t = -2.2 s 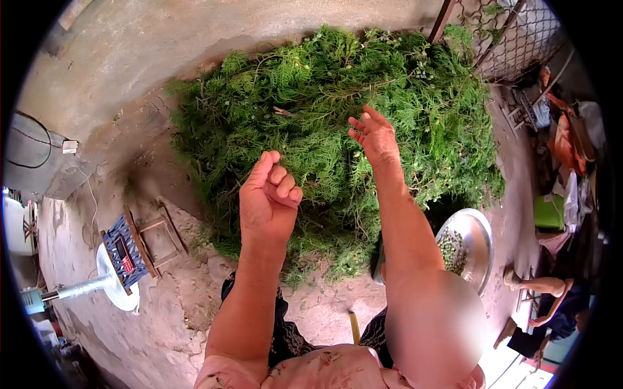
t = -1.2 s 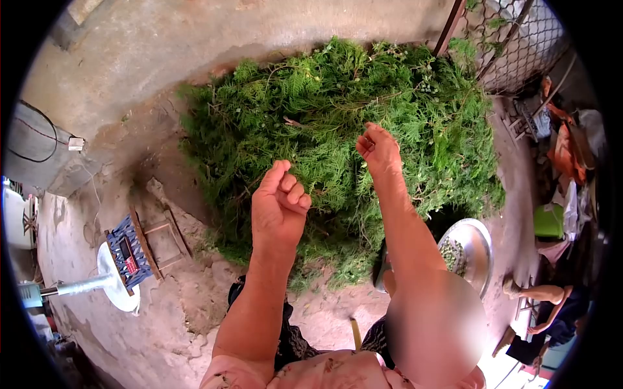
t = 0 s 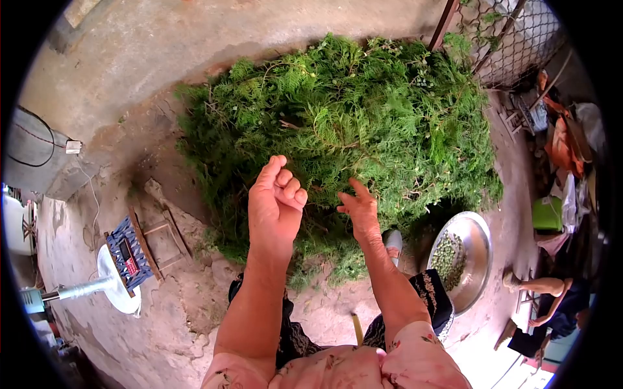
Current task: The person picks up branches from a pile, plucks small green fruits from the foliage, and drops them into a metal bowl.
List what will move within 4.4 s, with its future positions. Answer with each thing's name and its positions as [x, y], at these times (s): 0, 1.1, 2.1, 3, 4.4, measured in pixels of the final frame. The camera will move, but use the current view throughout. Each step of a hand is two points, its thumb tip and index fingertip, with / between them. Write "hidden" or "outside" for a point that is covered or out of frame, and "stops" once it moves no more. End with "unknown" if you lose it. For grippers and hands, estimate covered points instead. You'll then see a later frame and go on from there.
leafy cypress branch: [336, 134] [298, 111] [332, 162] [372, 174] [382, 180]
left hand: [274, 159]/[278, 161] [334, 168]/[316, 143] [351, 178]/[337, 170] [380, 195]/[378, 189] [380, 208]/[377, 200]
right hand: [343, 194]/[350, 181] [370, 207]/[368, 194] [400, 199]/[402, 189] [394, 198]/[392, 185] [388, 201]/[385, 191]

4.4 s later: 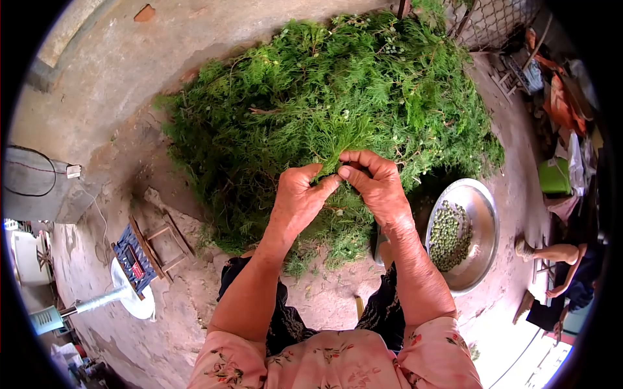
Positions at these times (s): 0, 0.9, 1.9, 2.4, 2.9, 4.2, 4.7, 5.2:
leafy cypress branch: [336, 151] [308, 156] [292, 157] [292, 167] [335, 203] [472, 207] [400, 240] [405, 307]
left hand: [336, 180]/[334, 173] [308, 150]/[311, 145] [288, 149]/[294, 149] [261, 147]/[269, 145] [249, 144]/[255, 143] [220, 150]/[225, 156] [190, 160]/[197, 162] [214, 152]/[220, 150]
right hand: [341, 172]/[339, 162] [352, 170]/[348, 169] [424, 179]/[423, 169] [440, 204]/[436, 206] [386, 236]/[380, 230] [475, 258]/[472, 258] [405, 282]/[399, 282] [449, 308]/[447, 307]

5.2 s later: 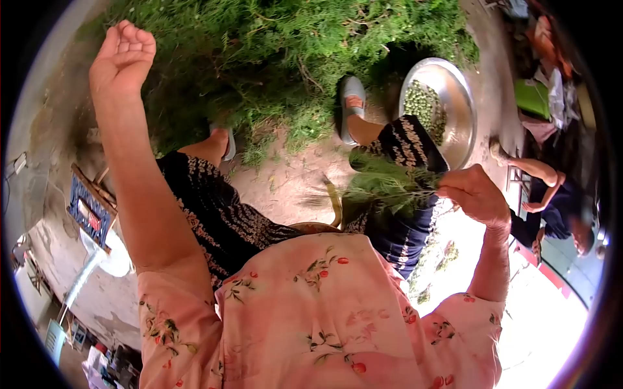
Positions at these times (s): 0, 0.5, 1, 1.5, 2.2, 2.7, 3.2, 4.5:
leafy cypress branch: [387, 183] [486, 154] [415, 259] hidden hidden hidden hidden hidden
left hand: [114, 32]/[121, 27] [136, 30]/[143, 29] [185, 4]/[185, 1] [163, 1]/[168, 1] [151, 6]/[157, 3] [162, 5]/[166, 1] outside outside
right hand: [446, 186]/[443, 185] [483, 219]/[477, 214] [424, 262]/[423, 262] [359, 28]/[352, 24] outside outside [227, 57]/[215, 15] [256, 1]/outside

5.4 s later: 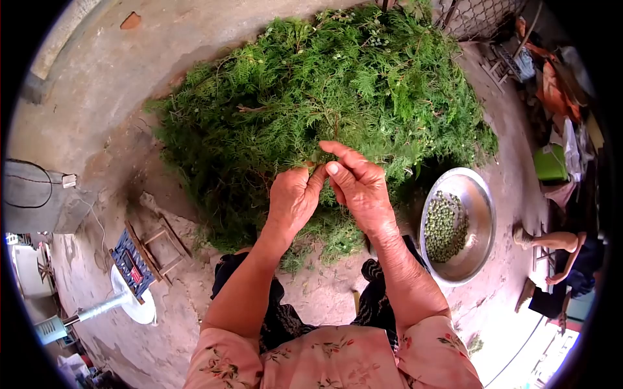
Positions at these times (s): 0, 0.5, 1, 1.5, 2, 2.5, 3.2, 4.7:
forked cypress branch with green fruits: [326, 141] [320, 174] [284, 133] [289, 133] [287, 128] [298, 135] [298, 136] [267, 137]
left hand: [324, 169]/[316, 183] [332, 183]/[327, 186] [296, 151]/[292, 148] [309, 158]/[301, 150] [314, 164]/[306, 150] [309, 163]/[302, 152] [315, 168]/[317, 165] [310, 164]/[306, 162]
right hand: [329, 165]/[324, 147] [340, 158]/[335, 164] [373, 150]/[362, 155] [321, 182]/[326, 168] [330, 173]/[327, 171] [346, 163]/[335, 170] [348, 160]/[340, 158] [349, 163]/[331, 170]

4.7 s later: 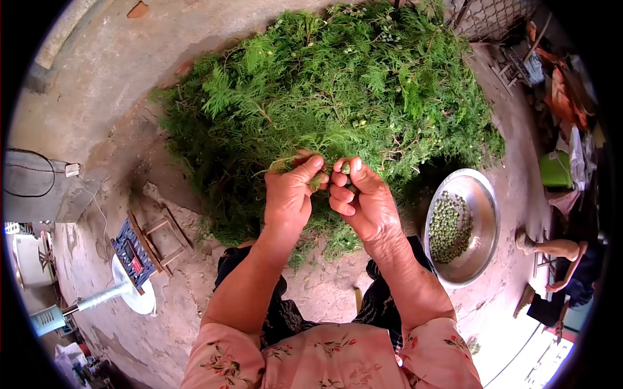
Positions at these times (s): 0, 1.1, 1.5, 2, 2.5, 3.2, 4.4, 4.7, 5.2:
forked cypress branch with green fruits: [277, 128] [326, 112] [382, 152] [364, 183] [440, 191] hidden hidden hidden hidden
small cypress sprig with fruit cluster: hidden hidden hidden hidden hidden hidden [324, 157] [326, 169] [347, 171]
left hand: [319, 158]/[316, 156] [335, 169]/[336, 163] [338, 181]/[340, 170] [333, 183]/[349, 169] [292, 154]/[292, 144] [240, 133]/[241, 129] [318, 166]/[324, 161] [320, 165]/[325, 166] [339, 177]/[333, 168]
right hand: [360, 159]/[341, 165] [477, 227]/[477, 229] [486, 208]/[484, 205] [410, 198]/[405, 192] [465, 218]/[463, 219] [423, 191]/[421, 182] [329, 185]/[316, 177] [352, 187]/[334, 183] [364, 163]/[360, 157]

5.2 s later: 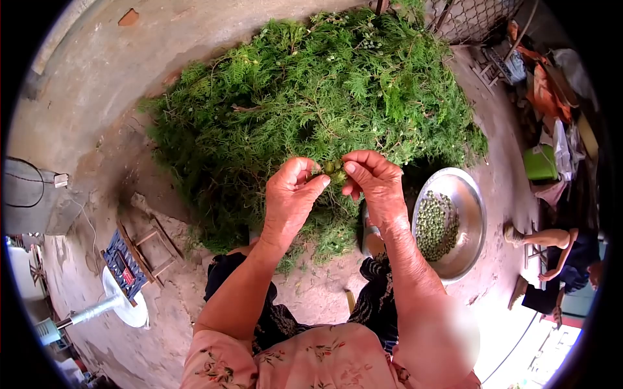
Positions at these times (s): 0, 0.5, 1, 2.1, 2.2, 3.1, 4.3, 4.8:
small cypress sprig with fruit cluster: [333, 172] [332, 173] [341, 180] [339, 182] [339, 181] [335, 183] [306, 188] [403, 189]
left hand: [325, 178]/[319, 170] [326, 181]/[328, 184] [335, 183]/[338, 178] [340, 186]/[337, 189] [342, 185]/[338, 188] [337, 187]/[334, 187] [283, 154]/[290, 157] [272, 148]/[278, 144]
right hand: [349, 164]/[345, 159] [347, 166]/[340, 159] [361, 161]/[350, 162] [360, 161]/[347, 171] [361, 160]/[348, 169] [348, 169]/[339, 171] [351, 203]/[352, 191] [418, 215]/[419, 212]

